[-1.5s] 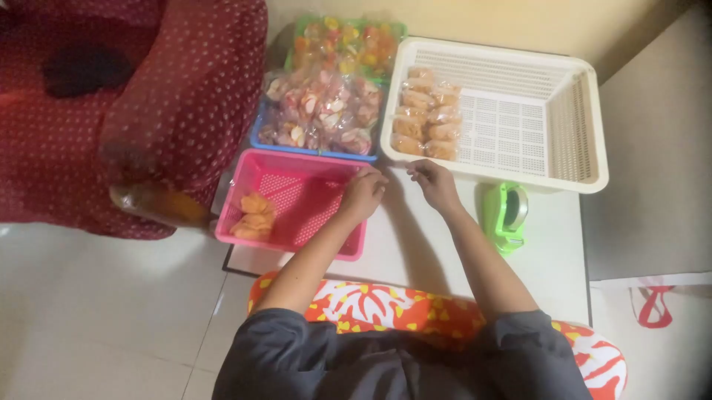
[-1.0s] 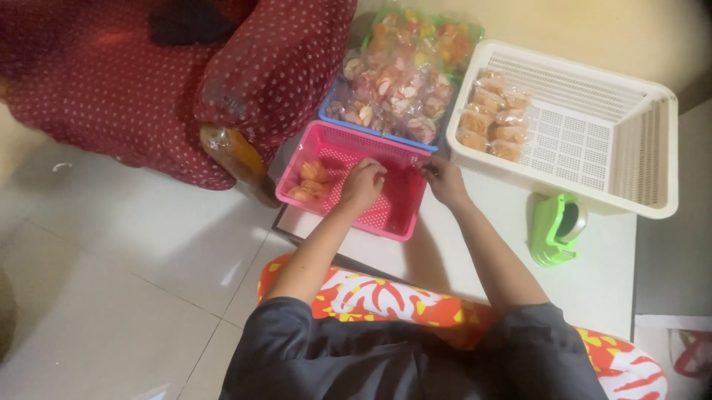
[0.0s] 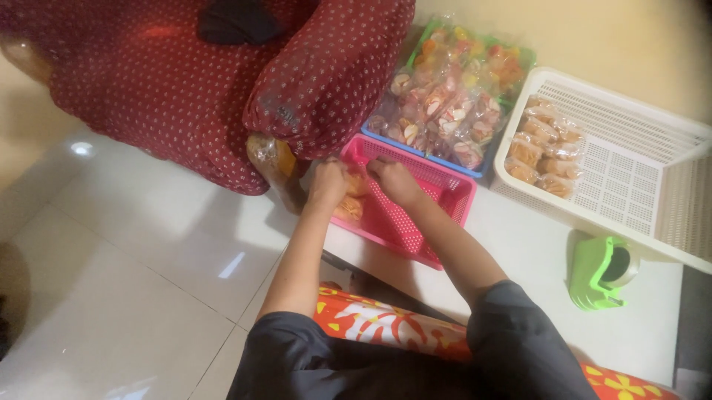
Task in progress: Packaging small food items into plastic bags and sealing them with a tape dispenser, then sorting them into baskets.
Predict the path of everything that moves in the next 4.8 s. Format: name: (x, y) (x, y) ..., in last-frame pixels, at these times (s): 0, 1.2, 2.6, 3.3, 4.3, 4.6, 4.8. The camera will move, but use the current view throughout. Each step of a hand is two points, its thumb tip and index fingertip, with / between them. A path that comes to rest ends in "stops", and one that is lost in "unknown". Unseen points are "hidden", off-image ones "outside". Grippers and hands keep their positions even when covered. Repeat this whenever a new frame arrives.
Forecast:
small clear bag of orange crackers: (354, 183) (539, 282) (543, 272) (529, 273) stops
left hand: (344, 175)/(347, 176) (505, 257)/(506, 256) (514, 255)/(521, 249) (506, 262)/(502, 255) (499, 251)/(498, 249) stops
right hand: (371, 173)/(367, 171) (546, 275)/(544, 277) (532, 273)/(535, 257) (523, 277)/(528, 264) (536, 261)/(539, 258) stops

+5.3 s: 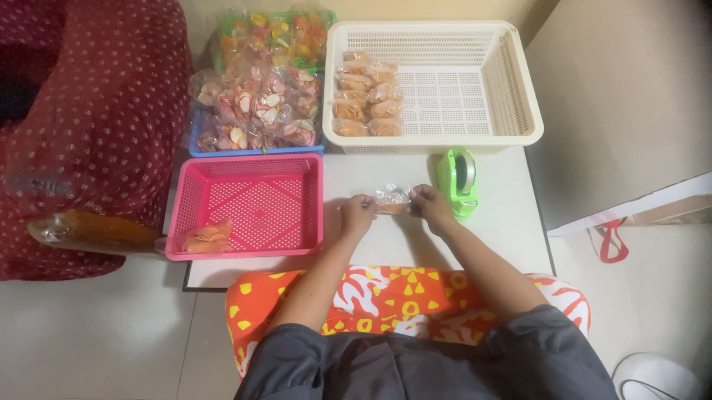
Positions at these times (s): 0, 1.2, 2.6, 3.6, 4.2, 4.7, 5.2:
small clear bag of orange crackers: (392, 203) (391, 209) (399, 210) stops
left hand: (374, 203)/(373, 204) (373, 226)/(371, 224) (384, 203)/(385, 202) (390, 205)/(384, 203) (402, 217)/(394, 206) (404, 217)/(399, 211) (401, 216)/(396, 200)
right hand: (411, 191)/(411, 193) (409, 211)/(408, 211) (425, 201)/(424, 200) (411, 198)/(407, 188) (406, 200)/(407, 195) (408, 208)/(406, 191) (410, 207)/(409, 196)

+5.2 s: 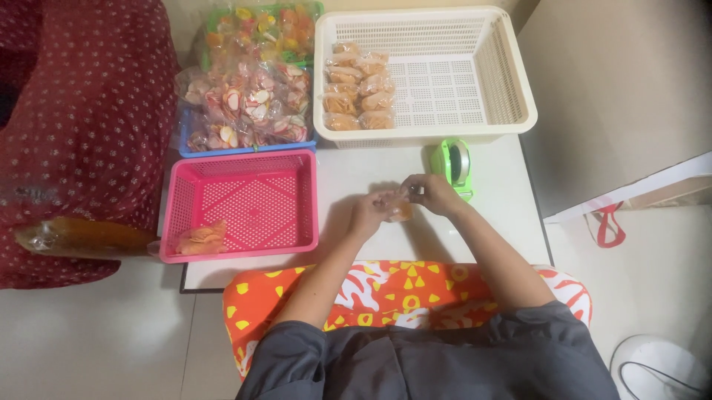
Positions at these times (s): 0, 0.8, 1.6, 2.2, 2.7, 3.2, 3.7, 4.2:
right hand: (405, 201)/(404, 190) (403, 202)/(402, 188) (408, 192)/(408, 189) (405, 188)/(405, 186) (403, 191)/(401, 192) (400, 198)/(400, 181) (402, 186)/(400, 176) (407, 189)/(404, 175)

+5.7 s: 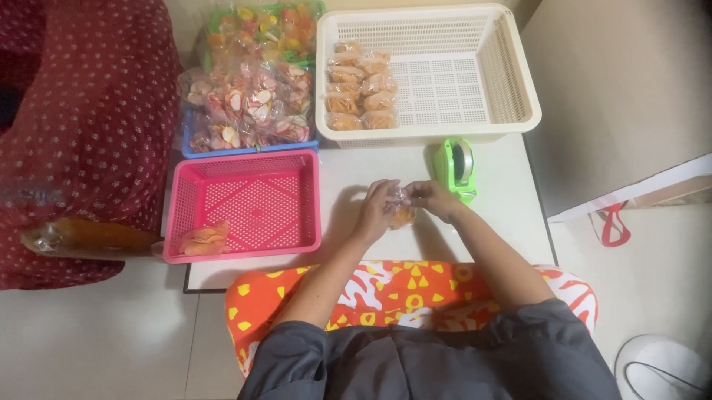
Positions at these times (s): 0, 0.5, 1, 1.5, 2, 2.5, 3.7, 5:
small clear bag of orange crackers: (400, 210) (402, 213) (400, 205) (398, 200) (397, 201) (394, 197) (394, 204) (398, 197)
left hand: (394, 209)/(399, 182) (396, 209)/(396, 193) (395, 199)/(394, 196) (397, 202)/(398, 191) (391, 200)/(393, 199) (389, 202)/(390, 202) (384, 204)/(381, 208) (404, 203)/(403, 191)

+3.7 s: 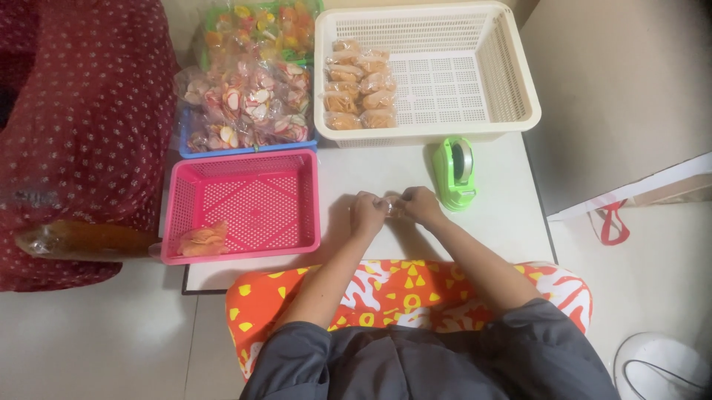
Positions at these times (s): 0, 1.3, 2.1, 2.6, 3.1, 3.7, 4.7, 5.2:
left hand: (383, 204)/(380, 208) (404, 203)/(402, 191) (402, 204)/(403, 189) (402, 204)/(403, 190) (405, 204)/(404, 190) (405, 206)/(406, 192) (409, 212)/(413, 196) (407, 212)/(413, 195)
right hand: (396, 202)/(401, 201) (401, 198)/(404, 183) (459, 175)/(462, 172) (467, 181)/(467, 184) (470, 192)/(472, 195) (475, 200)/(473, 198) (417, 210)/(414, 165) (414, 206)/(414, 168)

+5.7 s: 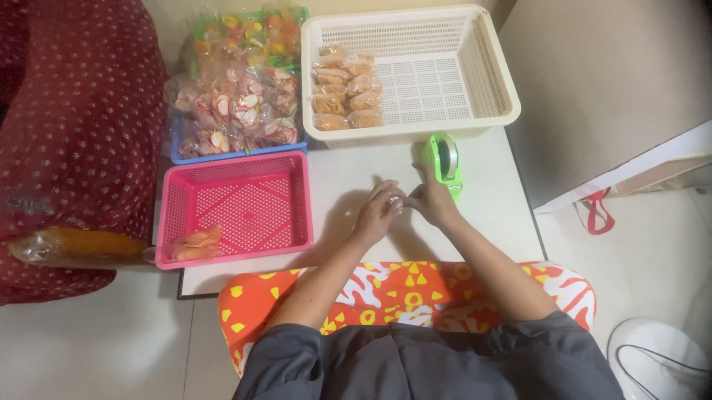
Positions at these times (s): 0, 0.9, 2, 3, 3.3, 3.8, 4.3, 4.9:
small clear bag of orange crackers: (393, 203) (383, 194) (345, 144) outside outside outside outside outside
left hand: (400, 203)/(404, 198) (390, 192)/(374, 164) (379, 190)/(369, 167) (336, 54)/(337, 33) (327, 61)/(332, 53) (317, 70)/(320, 60) (288, 118)/(293, 105) (251, 157)/(254, 145)
right hand: (402, 203)/(416, 167) (399, 190)/(402, 173) (382, 192)/(375, 160) (349, 48)/(345, 28) (332, 36)/(334, 42) (345, 64)/(336, 58) (302, 98)/(294, 92) (275, 130)/(266, 124)

